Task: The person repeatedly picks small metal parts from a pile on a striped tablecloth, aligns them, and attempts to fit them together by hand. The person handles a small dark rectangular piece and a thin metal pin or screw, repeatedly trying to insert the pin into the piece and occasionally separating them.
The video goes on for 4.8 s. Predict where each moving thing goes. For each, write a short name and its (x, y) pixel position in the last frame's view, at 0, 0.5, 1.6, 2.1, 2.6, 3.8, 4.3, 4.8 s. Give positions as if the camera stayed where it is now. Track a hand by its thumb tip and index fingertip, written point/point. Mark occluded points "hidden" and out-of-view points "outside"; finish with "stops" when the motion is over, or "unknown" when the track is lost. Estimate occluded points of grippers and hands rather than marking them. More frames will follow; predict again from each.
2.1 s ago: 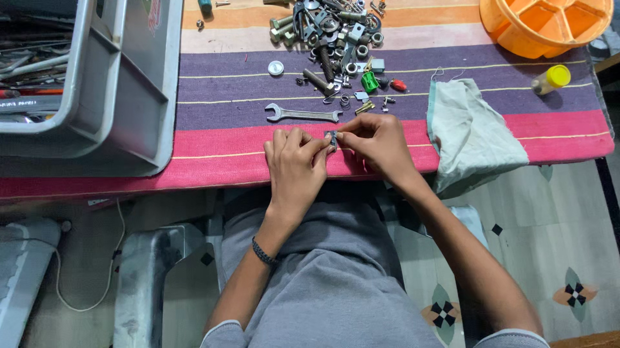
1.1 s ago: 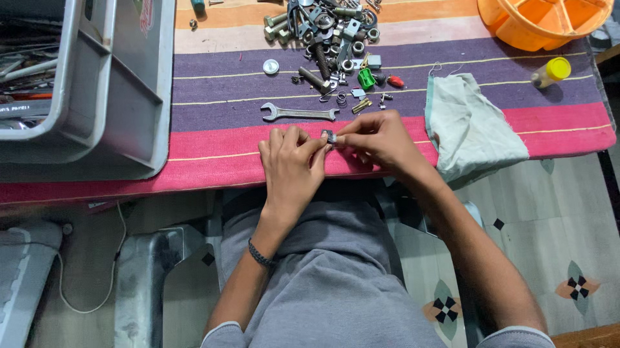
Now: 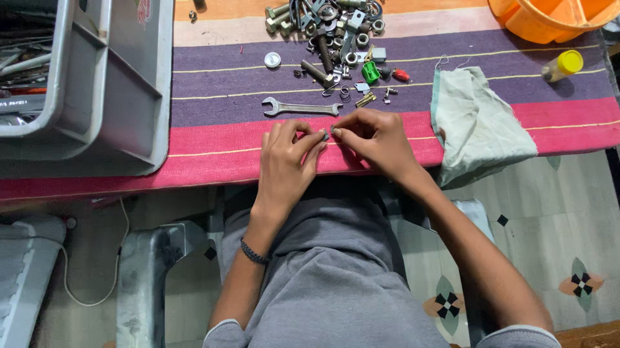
small silver metal clip: (332, 128) (332, 134) (333, 126) (333, 126) (331, 124) (334, 121) (333, 125) (343, 117)
left hand: (326, 146)/(324, 133) (326, 151)/(321, 144) (340, 158)/(329, 137) (343, 159)/(331, 138) (344, 161)/(334, 139) (343, 160)/(335, 139) (343, 160)/(334, 138) (328, 138)/(330, 113)
right hand: (339, 131)/(338, 128) (338, 136)/(339, 136) (337, 125)/(336, 127) (335, 125)/(335, 123) (335, 125)/(333, 123) (338, 121)/(340, 118) (337, 124)/(337, 121) (348, 114)/(349, 108)

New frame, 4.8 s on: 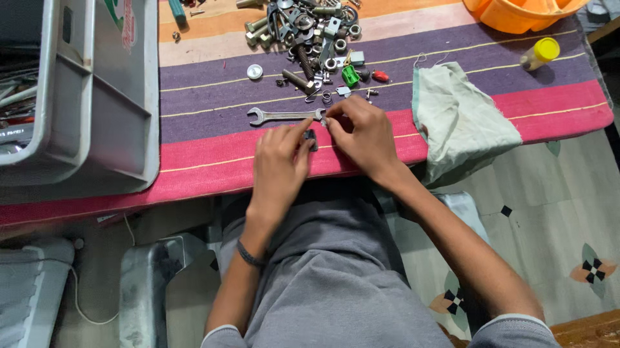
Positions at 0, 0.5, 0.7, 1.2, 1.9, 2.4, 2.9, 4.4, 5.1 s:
left hand: (312, 143)/(312, 119) (310, 139)/(309, 132) (313, 143)/(311, 134) (316, 141)/(317, 133) (309, 142)/(314, 132) (309, 143)/(315, 135) (311, 142)/(313, 139) stops
right hand: (330, 118)/(331, 112) (321, 148)/(324, 133) (324, 150)/(322, 140) (325, 144)/(326, 137) (322, 147)/(321, 136) (321, 147)/(322, 139) (317, 145)/(320, 134) (320, 142)/(320, 137) (322, 135)/(319, 132)

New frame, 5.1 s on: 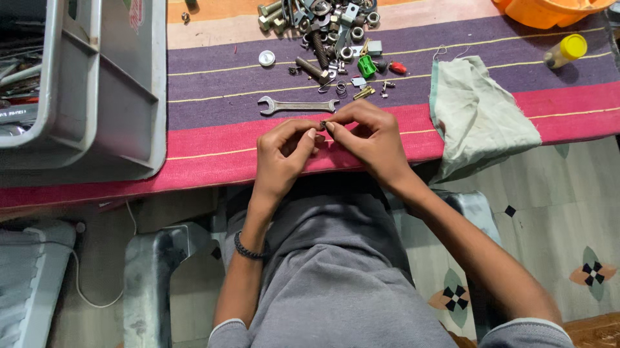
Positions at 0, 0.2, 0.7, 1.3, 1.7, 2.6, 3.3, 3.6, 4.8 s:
small dark rectangular piece: (323, 126) (322, 122) (317, 119) (319, 120) (322, 128) (331, 137) (331, 135) (331, 134) (332, 139)
small silver metal clip: (341, 114) (341, 114) (341, 114) (338, 115) (343, 111) (336, 137) (335, 136) hidden hidden
left hand: (313, 134)/(319, 129) (320, 138)/(317, 124) (316, 136)/(313, 113) (316, 135)/(316, 114) (316, 135)/(321, 125) (324, 140)/(325, 134) (328, 140)/(325, 136) stops
right hand: (333, 127)/(330, 124) (332, 123)/(327, 122) (365, 97)/(358, 94) (341, 121)/(344, 114) (349, 116)/(351, 109) (349, 145)/(344, 133) (345, 147)/(340, 134) (346, 147)/(339, 134) (355, 146)/(356, 137)

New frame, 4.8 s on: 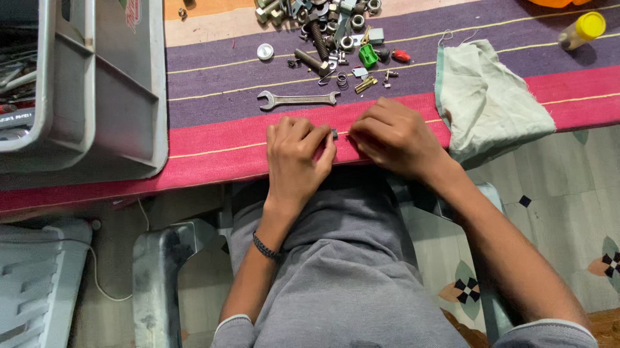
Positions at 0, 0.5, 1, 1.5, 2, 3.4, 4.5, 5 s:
small dark rectangular piece: (332, 134) (322, 134) (313, 126) (312, 128) (310, 143) (318, 135) stops
left hand: (332, 138)/(328, 132) (313, 146)/(309, 128) (299, 134)/(290, 113) (310, 141)/(314, 132) (312, 148)/(305, 146) (319, 142)/(317, 136) (310, 138)/(314, 141) (311, 142)/(312, 145)
right hand: (356, 140)/(357, 131) (355, 129)/(348, 113) (325, 136)/(326, 127) (329, 145)/(321, 132) (317, 148)/(317, 135) (322, 145)/(329, 137) (341, 140)/(340, 133) (360, 130)/(364, 120)

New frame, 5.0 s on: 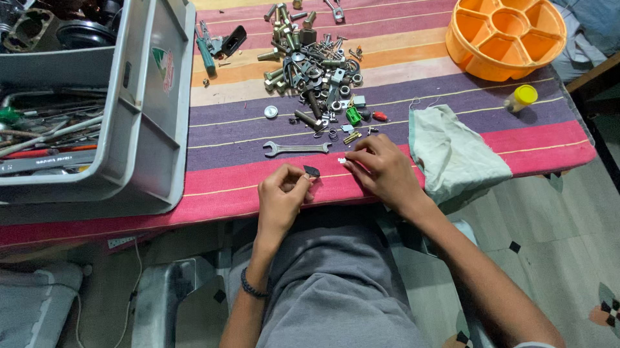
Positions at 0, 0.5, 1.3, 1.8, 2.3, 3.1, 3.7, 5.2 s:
small dark rectangular piece: (312, 171) (309, 166) (287, 177) (284, 171) (285, 172) (290, 172) stops
small silver metal clip: (342, 160) (331, 169) (337, 163) (338, 164) (336, 165) (308, 163) (291, 168) (293, 167)
left hand: (306, 178)/(308, 180) (300, 172)/(301, 171) (278, 182)/(274, 171) (276, 178)/(275, 171) (282, 176)/(276, 164) (292, 178)/(285, 166) (293, 180)/(284, 169) (294, 179)/(287, 173)
right hand: (347, 166)/(350, 158) (339, 168)/(339, 164) (337, 169)/(337, 157) (338, 171)/(336, 159) (341, 167)/(342, 162) (316, 164)/(313, 158) (298, 167)/(294, 161) (301, 164)/(295, 161)

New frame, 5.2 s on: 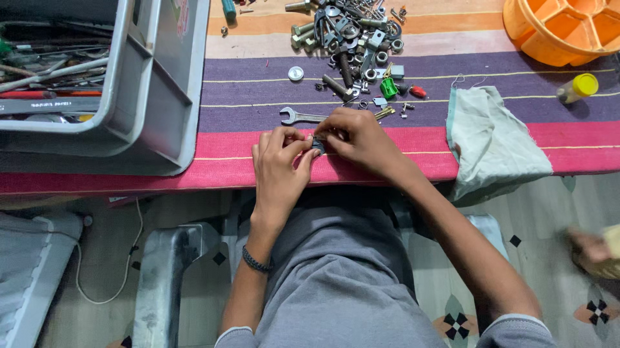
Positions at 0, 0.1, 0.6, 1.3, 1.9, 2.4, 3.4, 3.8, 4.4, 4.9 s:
small dark rectangular piece: (318, 146) (318, 146) (317, 147) (318, 144) (312, 146) (309, 134) (321, 147) (310, 164) (312, 160) (314, 149)
small silver metal clip: (319, 138) (319, 138) (320, 138) (321, 139) (326, 133) stops
left hand: (318, 152)/(311, 144) (318, 152)/(311, 144) (317, 152)/(311, 143) (318, 152)/(313, 142) (322, 151)/(303, 142) (306, 141)/(305, 122) (311, 144)/(317, 139) (299, 138)/(299, 134) (290, 139)/(292, 130) (306, 161)/(305, 141)
right hand: (327, 136)/(320, 131) (326, 135)/(319, 130) (323, 138)/(318, 133) (330, 138)/(322, 134) (329, 135)/(326, 125) (341, 126)/(334, 112) (330, 140)/(329, 129) (327, 135)/(329, 128) (321, 163)/(321, 153) (327, 158)/(323, 149)

